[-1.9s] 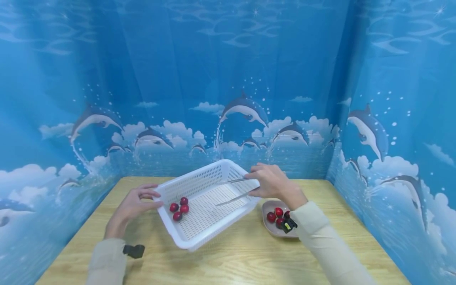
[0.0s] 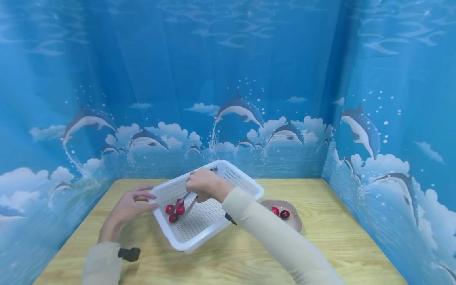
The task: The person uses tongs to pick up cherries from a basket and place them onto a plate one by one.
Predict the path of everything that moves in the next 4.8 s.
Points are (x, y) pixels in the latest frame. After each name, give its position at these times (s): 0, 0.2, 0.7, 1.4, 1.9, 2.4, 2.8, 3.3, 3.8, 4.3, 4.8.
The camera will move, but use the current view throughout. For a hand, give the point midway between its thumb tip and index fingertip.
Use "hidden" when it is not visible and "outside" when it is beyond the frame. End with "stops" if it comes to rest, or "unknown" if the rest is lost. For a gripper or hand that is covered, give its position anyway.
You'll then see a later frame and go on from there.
metal tongs: (190, 198) (190, 198) (188, 199) (185, 202) (188, 202) (197, 195) (204, 191) (214, 188) (228, 188) (241, 187) (254, 187)
red cherry: (173, 218) (173, 218) (173, 218) (173, 218) (176, 217) (179, 211) (183, 206) (188, 202) (200, 198) (212, 195) (224, 193)
red cherry: (180, 210) (180, 210) (179, 210) (179, 211) (203, 210) (211, 214) stops
right hand: (194, 197) (193, 197) (191, 198) (187, 200) (191, 198) (201, 194) (207, 191) (216, 189) (230, 188) (244, 188) (256, 188)

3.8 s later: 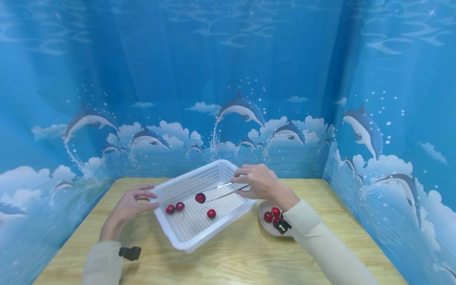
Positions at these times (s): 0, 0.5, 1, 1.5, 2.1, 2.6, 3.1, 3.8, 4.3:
metal tongs: (229, 188) (242, 187) (255, 187) (273, 188) (295, 196) (305, 203) (311, 210) (312, 215) (310, 215)
red cherry: (200, 198) (213, 195) (224, 193) (242, 193) (264, 200) (273, 207) (280, 215) (287, 221) (286, 222)
right hand: (231, 188) (244, 188) (257, 188) (276, 190) (297, 197) (308, 205) (313, 212) (316, 216) (316, 216)

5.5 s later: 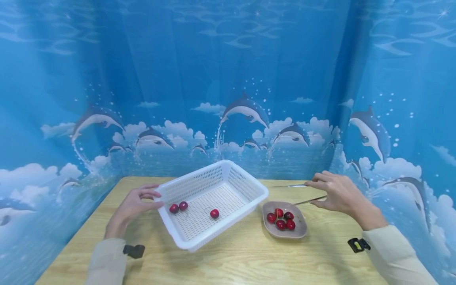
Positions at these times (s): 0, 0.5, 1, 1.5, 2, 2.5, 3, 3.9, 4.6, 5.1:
metal tongs: (308, 193) (291, 187) (273, 185) (253, 183) (240, 186) (231, 194) (229, 195) (243, 186) (267, 185) (285, 186)
red cherry: (214, 214) (214, 214) (214, 214) (214, 214) (214, 214) (214, 214) (213, 211) (221, 199) (241, 194) (256, 194)
right hand: (307, 196) (291, 189) (273, 186) (252, 184) (240, 189) (232, 193) (231, 194) (245, 186) (270, 185) (289, 187)

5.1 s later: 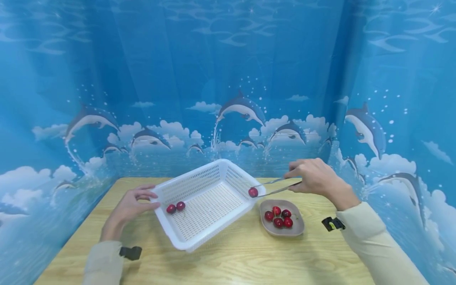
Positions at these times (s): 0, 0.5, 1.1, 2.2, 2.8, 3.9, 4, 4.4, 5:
metal tongs: (281, 184) (297, 190) (305, 202) (304, 200) (292, 183) (245, 176) (241, 176) (224, 179) (206, 186)
red cherry: (253, 192) (269, 198) (279, 211) (280, 216) stops
right hand: (286, 185) (301, 192) (309, 204) (308, 201) (289, 185) (241, 178) (239, 178) (223, 180) (208, 185)

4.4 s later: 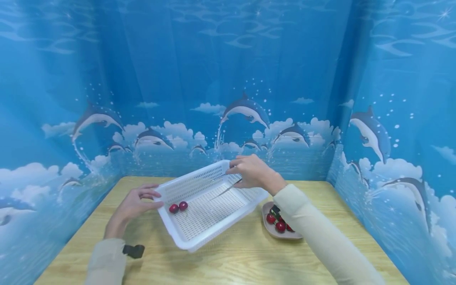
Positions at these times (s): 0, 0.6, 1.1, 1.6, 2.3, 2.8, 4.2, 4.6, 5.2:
metal tongs: (228, 180) (210, 187) (200, 192) (197, 194) (195, 196) (196, 193) (195, 200) stops
dark red cherry: (183, 206) (183, 206) (183, 206) (181, 208) (181, 209) (178, 206) (178, 217) stops
right hand: (227, 181) (212, 186) (202, 190) (201, 193) (198, 195) (198, 193) (198, 201) stops

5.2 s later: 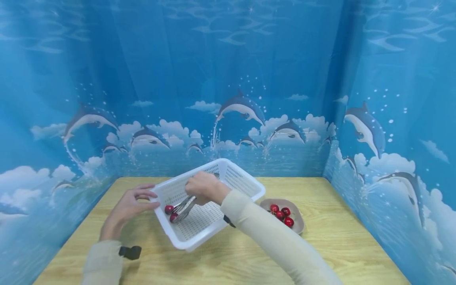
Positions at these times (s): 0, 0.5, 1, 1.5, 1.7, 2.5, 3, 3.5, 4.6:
metal tongs: (191, 199) (192, 198) (191, 201) (196, 194) (200, 193) (220, 189) (240, 188) (262, 189) (294, 205)
dark red cherry: (175, 217) (175, 215) (173, 216) (175, 207) (177, 205) (193, 198) (212, 195) (230, 194) (265, 209)
right hand: (194, 198) (193, 198) (192, 200) (199, 195) (202, 193) (223, 189) (243, 190) (264, 192) (297, 207)

